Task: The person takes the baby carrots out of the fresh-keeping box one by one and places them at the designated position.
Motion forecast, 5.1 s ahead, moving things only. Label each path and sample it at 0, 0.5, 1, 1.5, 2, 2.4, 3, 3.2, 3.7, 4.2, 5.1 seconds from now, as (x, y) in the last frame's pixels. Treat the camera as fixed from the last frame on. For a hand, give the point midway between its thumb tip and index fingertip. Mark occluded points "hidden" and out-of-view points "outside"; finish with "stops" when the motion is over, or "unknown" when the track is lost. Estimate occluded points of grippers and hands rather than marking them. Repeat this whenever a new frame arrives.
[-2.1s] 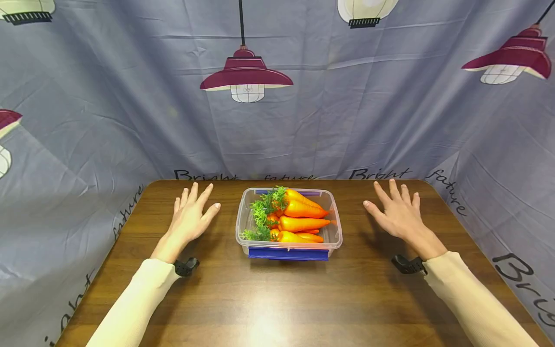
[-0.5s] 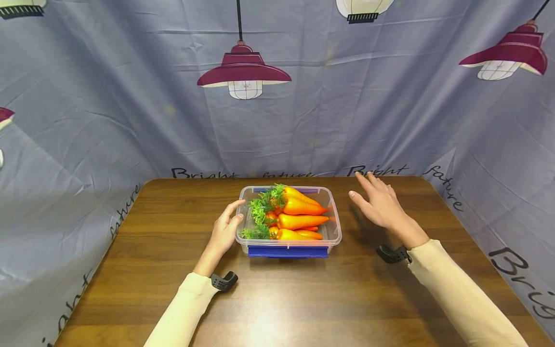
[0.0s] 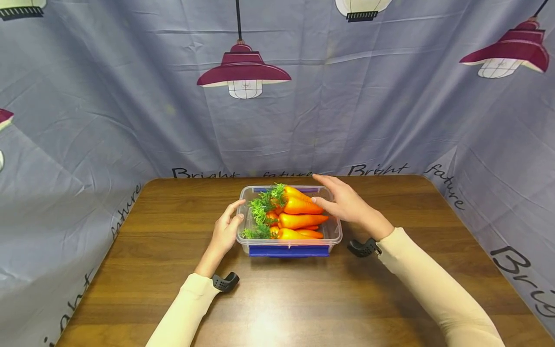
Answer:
orange carrot with green top: (302, 206) (300, 205) (300, 206) (304, 206) (320, 194) (344, 193) (347, 212) stops
right hand: (319, 188) (298, 201) (298, 206) (300, 205) (321, 177) (349, 175) (351, 197) (349, 201) (352, 201) (361, 196) (319, 179)

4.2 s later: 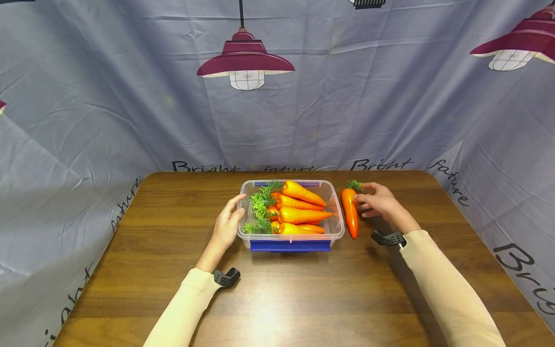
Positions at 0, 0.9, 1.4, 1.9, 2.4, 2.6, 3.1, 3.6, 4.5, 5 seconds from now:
orange carrot with green top: (303, 193) (303, 193) (303, 193) (299, 192) (303, 197) (302, 198) (309, 189) (351, 178) (369, 207) (366, 210)
right hand: (363, 192) (322, 174) (303, 183) (298, 190) (298, 194) (298, 195) (305, 177) (356, 155) (374, 192) (371, 195)

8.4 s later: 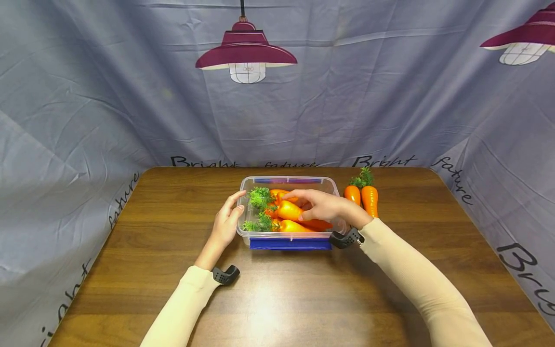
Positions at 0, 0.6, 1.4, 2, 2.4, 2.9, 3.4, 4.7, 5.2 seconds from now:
orange carrot with green top: (303, 216) (309, 203) (368, 193) (392, 209) (387, 211) stops
right hand: (295, 209) (307, 185) (374, 176) (397, 195) (395, 197) (391, 198) (392, 196) stops

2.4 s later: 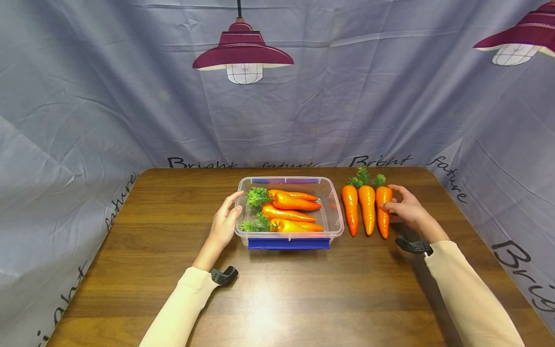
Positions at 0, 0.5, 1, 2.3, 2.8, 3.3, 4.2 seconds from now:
right hand: (391, 197) (388, 197) (389, 195) (389, 194) (389, 192) (396, 181) (313, 181)

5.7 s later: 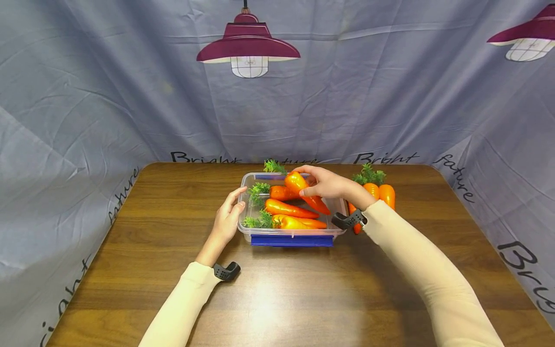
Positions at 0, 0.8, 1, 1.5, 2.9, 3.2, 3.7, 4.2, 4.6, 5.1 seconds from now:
orange carrot with green top: (306, 193) (376, 177) (393, 186) (415, 203) (405, 207) stops
right hand: (301, 185) (379, 158) (397, 167) (420, 186) (411, 194) (411, 194) (419, 179) (365, 164) (319, 187) (295, 215)

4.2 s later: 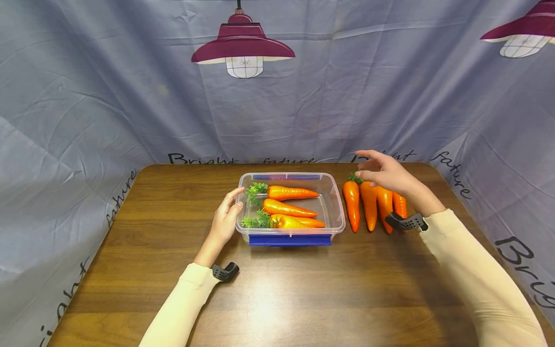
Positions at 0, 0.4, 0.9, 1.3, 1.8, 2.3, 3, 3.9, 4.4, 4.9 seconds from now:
orange carrot with green top: (293, 223) (293, 223) (293, 223) (292, 223) (294, 222) (297, 222) (302, 204) (316, 194) (365, 186) (407, 191)
right hand: (361, 163) (315, 186) (292, 215) (294, 220) (297, 224) (297, 223) (300, 190) (320, 177) (371, 170) (414, 176)

